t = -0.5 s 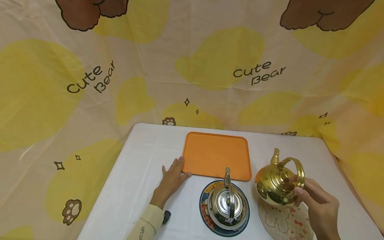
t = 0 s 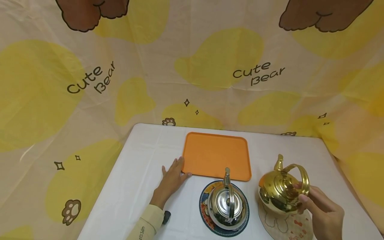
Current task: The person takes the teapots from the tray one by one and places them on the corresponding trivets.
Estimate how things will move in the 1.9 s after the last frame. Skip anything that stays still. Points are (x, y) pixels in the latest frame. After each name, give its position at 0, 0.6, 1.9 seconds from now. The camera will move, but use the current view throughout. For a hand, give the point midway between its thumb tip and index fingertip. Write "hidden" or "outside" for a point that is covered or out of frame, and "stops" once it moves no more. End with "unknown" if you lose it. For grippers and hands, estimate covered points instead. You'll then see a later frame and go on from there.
gold teapot: (281, 191) (287, 199) (290, 211)
right hand: (299, 192) (306, 200) (307, 214)

